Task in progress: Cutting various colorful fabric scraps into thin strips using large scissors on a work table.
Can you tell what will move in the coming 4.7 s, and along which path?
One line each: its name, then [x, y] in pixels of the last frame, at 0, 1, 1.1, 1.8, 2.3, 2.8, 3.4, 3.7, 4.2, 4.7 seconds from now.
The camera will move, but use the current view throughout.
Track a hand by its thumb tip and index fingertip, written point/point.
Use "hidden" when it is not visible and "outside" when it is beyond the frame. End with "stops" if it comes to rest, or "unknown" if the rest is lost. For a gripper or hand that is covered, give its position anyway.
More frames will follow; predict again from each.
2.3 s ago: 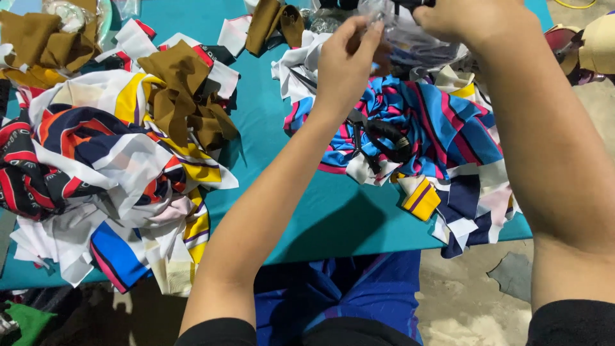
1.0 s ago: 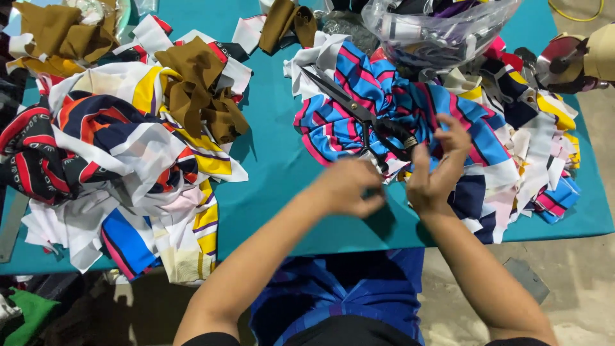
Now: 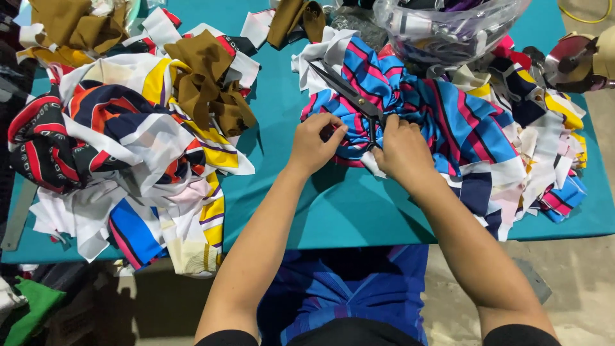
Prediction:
large black scissors: [368, 107] [394, 93] [394, 96] [403, 100] [400, 100] [398, 101] [418, 94] [415, 104] [351, 115] [395, 89]
blue fabric with pink stripes: [404, 104] [367, 120] [366, 123] [362, 119] [360, 135] [358, 133] [347, 133] [359, 128] [372, 128] [362, 129]
left hand: [345, 126]/[344, 129] [319, 122]/[323, 134] [325, 122]/[323, 133] [368, 148]/[369, 142] [295, 182]/[295, 183] [320, 156]/[322, 125] [389, 228]/[396, 208] [370, 164]/[369, 139] [357, 101]/[369, 109] [341, 143]/[337, 107]
right hand: [376, 155]/[393, 122] [410, 133]/[419, 96] [410, 136]/[418, 101] [427, 140]/[429, 105] [422, 139]/[427, 100] [420, 140]/[424, 99] [432, 141]/[444, 96] [442, 157]/[443, 100] [365, 173]/[362, 136] [411, 135]/[412, 101]

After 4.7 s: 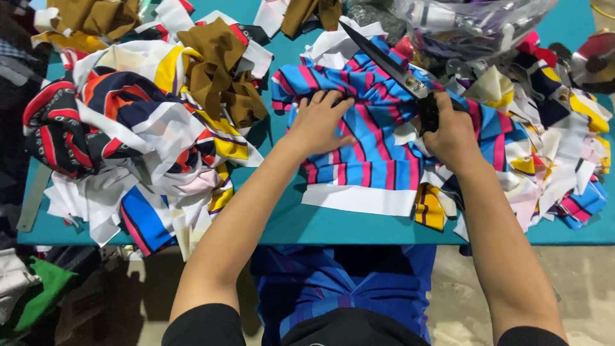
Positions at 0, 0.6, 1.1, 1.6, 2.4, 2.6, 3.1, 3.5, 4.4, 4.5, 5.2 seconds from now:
large black scissors: [413, 85] [419, 87] [383, 121] [419, 97] [403, 107] [406, 106] [404, 106] [407, 102] [428, 91] [440, 95] [443, 94]
blue fabric with pink stripes: [377, 125] [382, 111] [393, 100] [376, 107] [382, 104] [385, 104] [386, 105] [386, 101] [376, 105] [371, 111] [376, 114]
left hand: [355, 139]/[352, 101] [352, 145]/[352, 111] [333, 106]/[335, 96] [344, 149]/[336, 111] [321, 147]/[307, 146] [322, 141]/[313, 146] [345, 168]/[352, 142] [347, 166]/[350, 131] [355, 186]/[363, 158] [369, 210]/[379, 176] [392, 180]/[387, 136]
right hand: [427, 133]/[430, 98] [415, 127]/[431, 100] [400, 162]/[398, 123] [431, 141]/[435, 103] [413, 133]/[422, 117] [415, 137]/[421, 115] [411, 141]/[422, 114] [409, 137]/[423, 113] [414, 117]/[439, 107] [413, 118]/[442, 107] [422, 116]/[449, 107]

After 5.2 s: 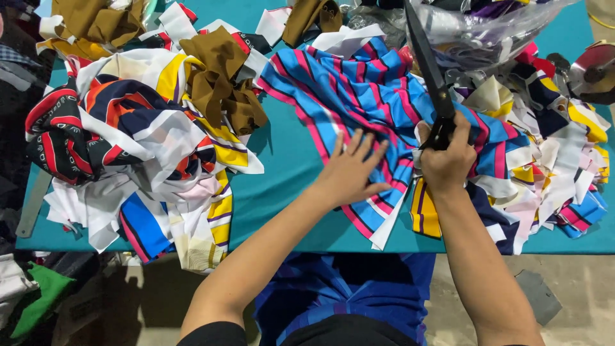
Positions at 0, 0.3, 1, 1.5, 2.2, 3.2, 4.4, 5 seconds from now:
large black scissors: [441, 101] [409, 114] [419, 103] [405, 105] [413, 108] [381, 79] [409, 104] [444, 99]
left hand: [390, 186]/[386, 142] [383, 166]/[387, 155] [314, 135]/[301, 117] [318, 135]/[297, 108] [320, 150]/[300, 109] [320, 149]/[295, 110] [305, 124]/[292, 103] [364, 218]/[352, 214]
right hand: [420, 122]/[447, 114] [391, 133]/[415, 120] [405, 129]/[427, 117] [394, 131]/[415, 115] [393, 135]/[416, 119] [378, 122]/[386, 85] [403, 135]/[417, 114] [410, 126]/[438, 109]

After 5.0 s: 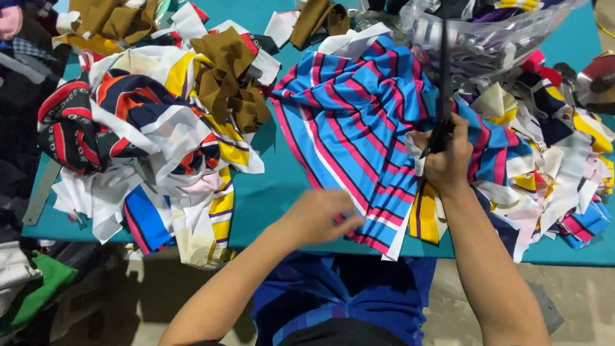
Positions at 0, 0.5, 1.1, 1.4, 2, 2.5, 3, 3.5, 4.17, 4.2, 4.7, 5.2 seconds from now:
large black scissors: [445, 104] [433, 105] [420, 106] [391, 116] [408, 109] [404, 108] [414, 112] [415, 108] [412, 101] [410, 99] [402, 57] [357, 87]
blue fabric with pink stripes: [370, 125] [381, 123] [373, 119] [373, 122] [376, 123] [375, 125] [386, 115] [380, 112] [377, 111] [375, 112] [358, 107] [384, 100]
left hand: [362, 219]/[350, 215] [350, 117]/[338, 79] [367, 200]/[356, 156] [340, 150]/[325, 122] [292, 115]/[297, 95] [324, 134]/[320, 127] [332, 151]/[323, 140] [322, 172]/[310, 172] [336, 172]/[350, 152] [337, 172]/[350, 151] [335, 164]/[340, 139] [334, 165]/[336, 135]
right hand: [411, 130]/[439, 114] [404, 135]/[431, 116] [395, 133]/[420, 116] [404, 153]/[407, 123] [390, 136]/[411, 119] [400, 140]/[413, 117] [395, 132]/[420, 119] [399, 134]/[421, 118] [390, 142]/[416, 114] [392, 142]/[418, 113] [395, 117]/[409, 67] [363, 107]/[357, 116]

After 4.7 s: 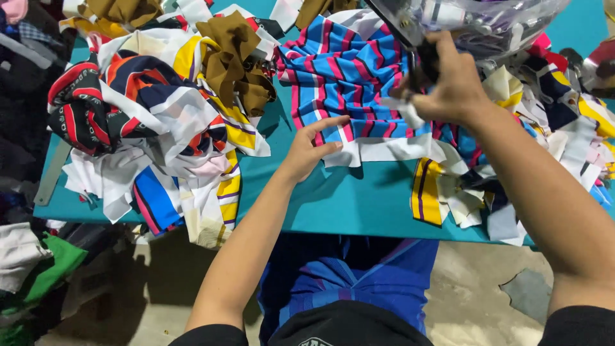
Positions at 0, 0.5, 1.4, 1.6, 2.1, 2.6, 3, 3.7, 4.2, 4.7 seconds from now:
large black scissors: [411, 34] [365, 64] [364, 216] [366, 213] [361, 204] [357, 200] stops
blue fabric with pink stripes: [365, 86] [392, 78] [392, 87] [389, 86] [386, 86] [385, 88] stops
left hand: [342, 144]/[347, 119] [341, 145]/[344, 115] [337, 136]/[335, 105] [338, 141]/[336, 107] [341, 145]/[340, 107] [342, 149]/[340, 106] [343, 153]/[342, 106] [340, 143]/[341, 107] [342, 153]/[342, 105] [344, 159]/[343, 108]
right hand: [402, 95]/[418, 44] [371, 84]/[364, 95] [388, 267]/[364, 234] [385, 262]/[361, 227] [368, 251]/[354, 223] [355, 243]/[349, 218] [354, 242]/[347, 218] [351, 239]/[348, 220] stops

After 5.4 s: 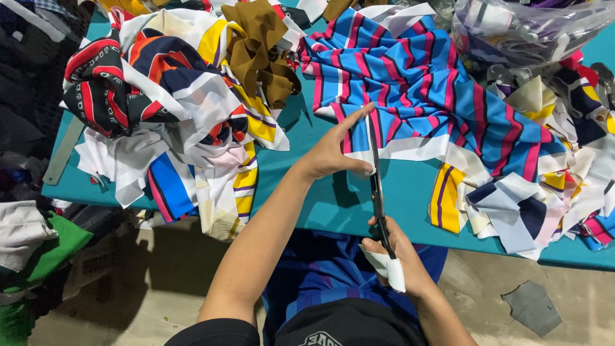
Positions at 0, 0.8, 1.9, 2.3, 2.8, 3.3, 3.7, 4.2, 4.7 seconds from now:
large black scissors: [378, 200] [377, 199] [376, 198] [377, 199] [377, 199] [377, 199] [377, 199] [442, 215] [431, 112]
left hand: [373, 166]/[373, 107] [371, 155]/[370, 105] [369, 153]/[367, 101] [361, 133]/[365, 103] [367, 153]/[368, 102] [364, 141]/[366, 104] [367, 150]/[369, 103] [346, 111]/[355, 96] [361, 142]/[356, 94]
right hand: [363, 239]/[366, 226] [365, 241]/[367, 227] [364, 238]/[365, 226] [364, 239]/[367, 227] [367, 240]/[367, 227] [367, 241]/[368, 228] [365, 240]/[367, 228] [429, 266]/[442, 233] [408, 158]/[437, 122]

